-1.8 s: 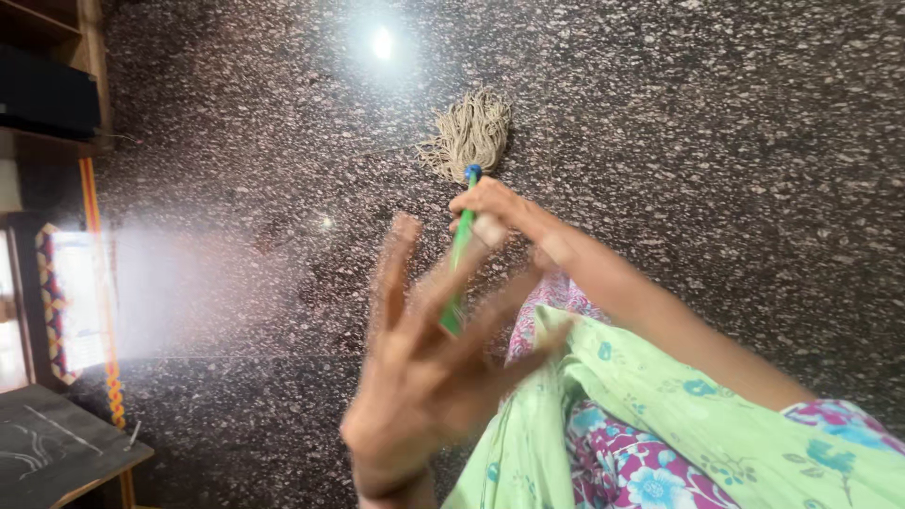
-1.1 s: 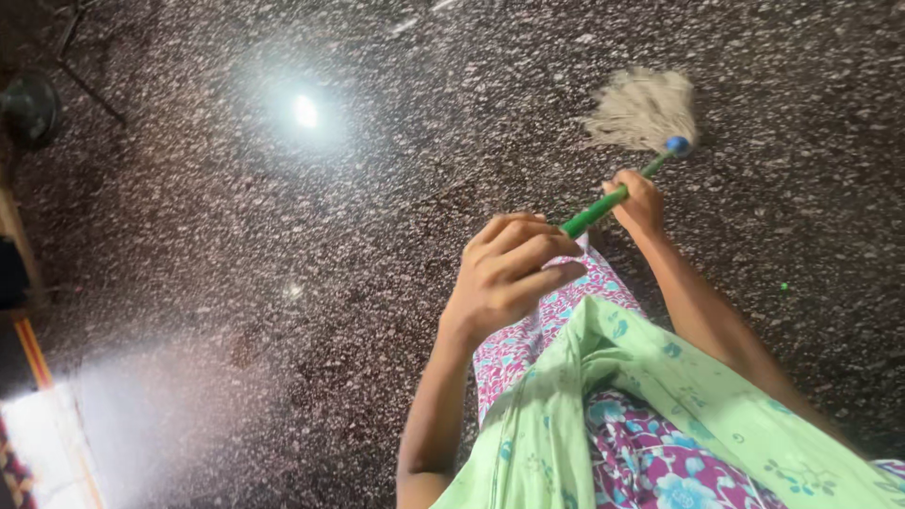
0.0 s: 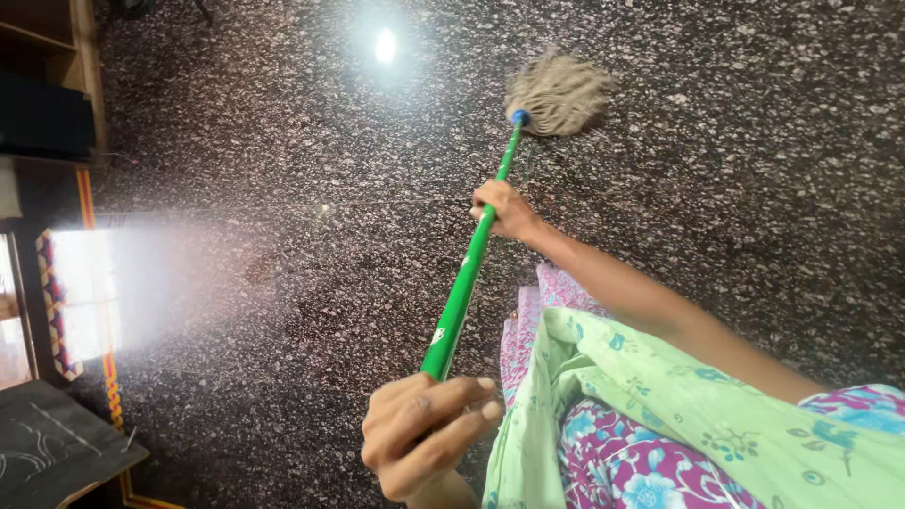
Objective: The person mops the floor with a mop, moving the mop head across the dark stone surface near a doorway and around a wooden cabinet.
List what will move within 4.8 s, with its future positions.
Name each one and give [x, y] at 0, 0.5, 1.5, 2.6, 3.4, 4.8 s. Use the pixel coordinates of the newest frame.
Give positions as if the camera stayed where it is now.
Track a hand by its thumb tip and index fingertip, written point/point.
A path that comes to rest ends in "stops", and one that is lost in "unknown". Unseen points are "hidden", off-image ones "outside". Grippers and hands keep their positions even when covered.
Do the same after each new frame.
string mop with green handle: [489, 212] [555, 199] [641, 41] [474, 14] outside [805, 151]
left hand: [484, 408]/[482, 403] [467, 325]/[463, 330] [511, 26]/[533, 47] [377, 110]/[372, 138] outside outside
right hand: [471, 209]/[485, 207] [535, 204]/[542, 201] [627, 78]/[636, 92] [472, 82]/[462, 70] outside [690, 198]/[696, 187]

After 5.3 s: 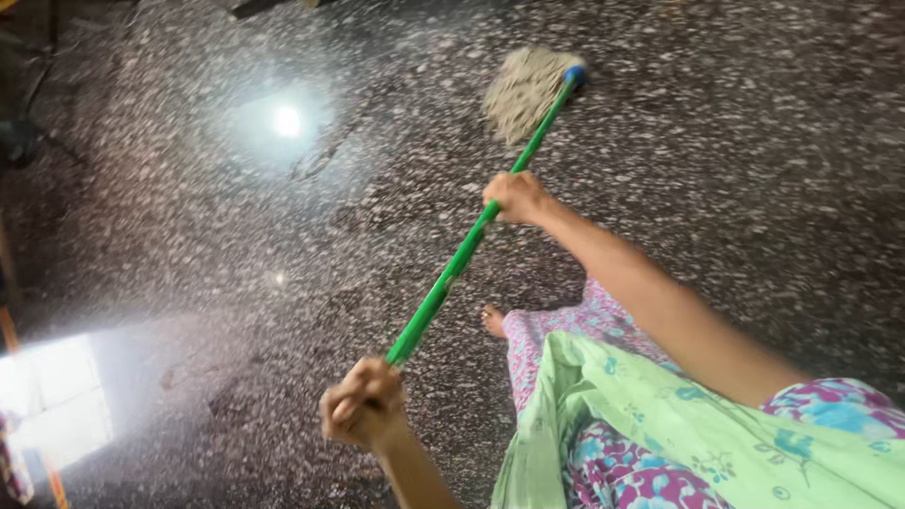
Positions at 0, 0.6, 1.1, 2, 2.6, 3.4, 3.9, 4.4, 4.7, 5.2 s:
string mop with green handle: [493, 206] [834, 105] [679, 159] [267, 401] [383, 401] [772, 454] outside outside outside outside
left hand: [337, 391]/[357, 390] [800, 189]/[792, 198] [587, 245]/[583, 268] outside outside outside outside outside outside outside
right hand: [494, 211]/[495, 206] [804, 102]/[803, 109] [648, 158]/[671, 168] [308, 365]/[324, 356] [419, 349]/[417, 349] [737, 372]/[751, 389] [730, 454]/[742, 460] outside outside outside

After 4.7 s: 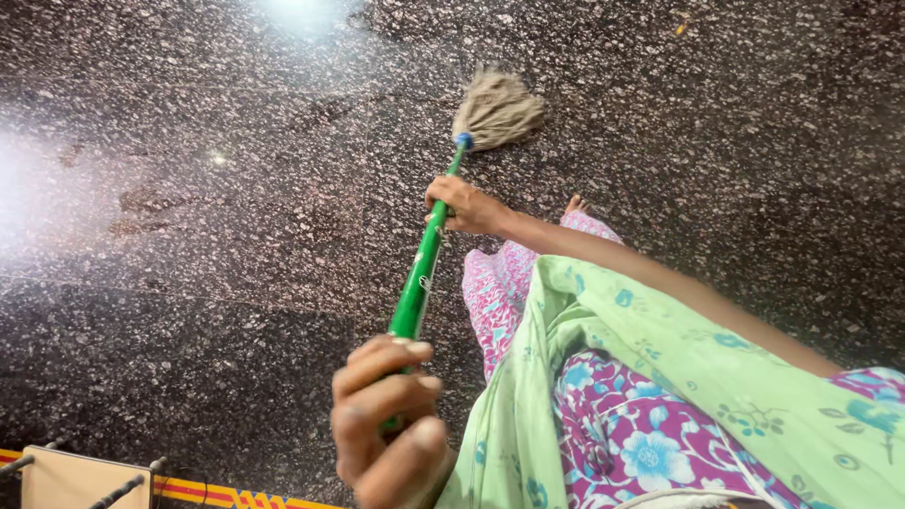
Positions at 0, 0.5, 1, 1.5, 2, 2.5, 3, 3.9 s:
string mop with green handle: [440, 211] [490, 255] [739, 254] [858, 337] [695, 333] [441, 411] [448, 434] [778, 478]
left hand: [439, 401]/[423, 417] [440, 462]/[433, 454] [723, 308]/[711, 296] [851, 386]/[876, 385] outside/[706, 491] outside outside outside
right hand: [428, 223]/[434, 208] [472, 257]/[479, 256] [677, 254]/[690, 258] [786, 315]/[798, 327] [632, 294]/[650, 303] [414, 361]/[432, 354] [434, 383]/[437, 380] [727, 412]/[738, 420]

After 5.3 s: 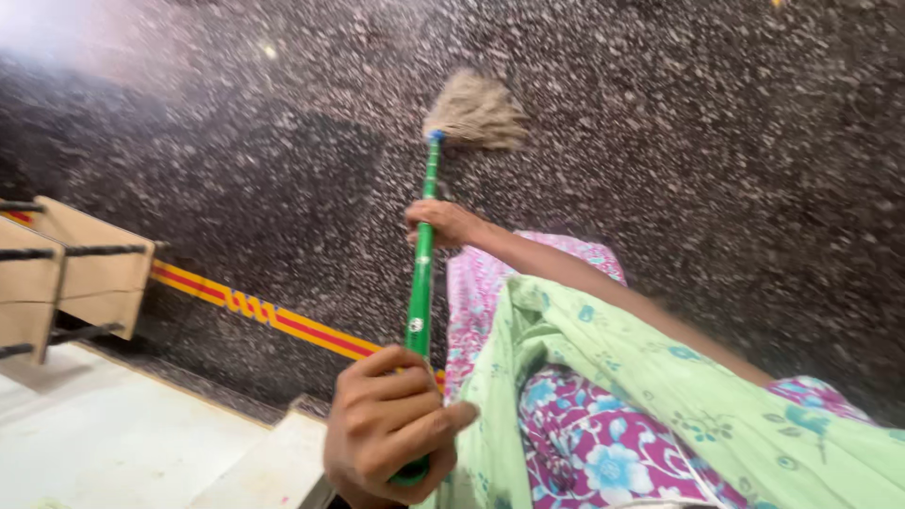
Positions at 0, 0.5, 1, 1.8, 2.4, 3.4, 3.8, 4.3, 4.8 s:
string mop with green handle: [426, 232] [524, 280] [708, 363] [661, 441] [460, 454] [304, 342] [161, 308] [45, 376] outside
left hand: [444, 443]/[465, 421] [500, 490]/[505, 475] [659, 460]/[676, 460] outside outside outside outside outside outside
right hand: [411, 241]/[417, 230] [491, 260]/[502, 260] [658, 325]/[664, 331] [623, 376]/[633, 391] [470, 380]/[483, 374] [375, 308]/[396, 307] [251, 292]/[263, 285] [167, 363]/[152, 365] [122, 310]/[119, 309]

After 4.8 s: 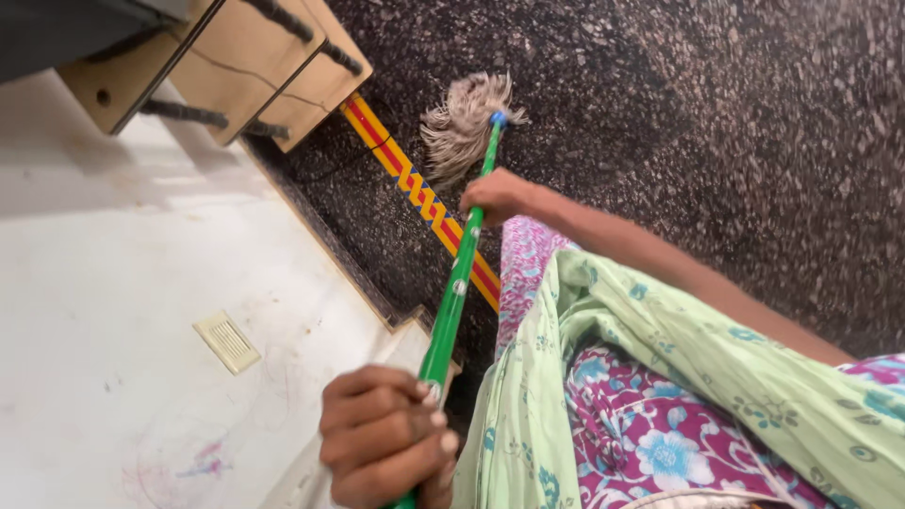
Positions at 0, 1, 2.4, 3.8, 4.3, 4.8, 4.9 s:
string mop with green handle: [475, 216] outside outside outside outside outside outside
left hand: [458, 433]/[448, 429] outside outside unknown
right hand: [484, 217]/[482, 214] [658, 61]/[674, 65] outside outside outside outside outside

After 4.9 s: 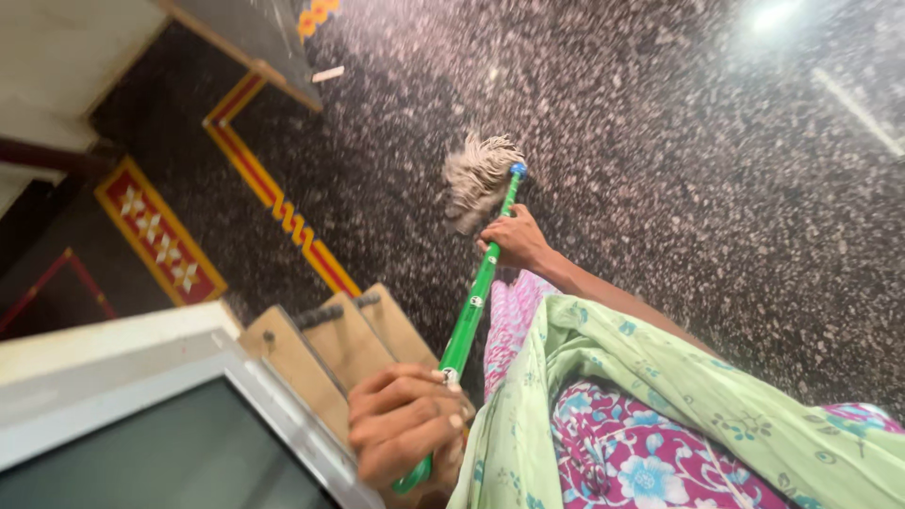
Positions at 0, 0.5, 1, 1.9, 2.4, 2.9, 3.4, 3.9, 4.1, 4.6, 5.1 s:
string mop with green handle: [492, 252] [627, 204] [686, 175] outside [497, 15] outside outside outside outside outside outside
left hand: [464, 430]/[452, 419] [567, 273]/[574, 261] [637, 133]/[647, 137] outside outside outside outside outside outside outside outside
right hand: [481, 247]/[492, 248] [616, 198]/[628, 204] [662, 197]/[670, 181] [502, 66]/[513, 67] [485, 94]/[482, 94] outside outside outside outside outside outside

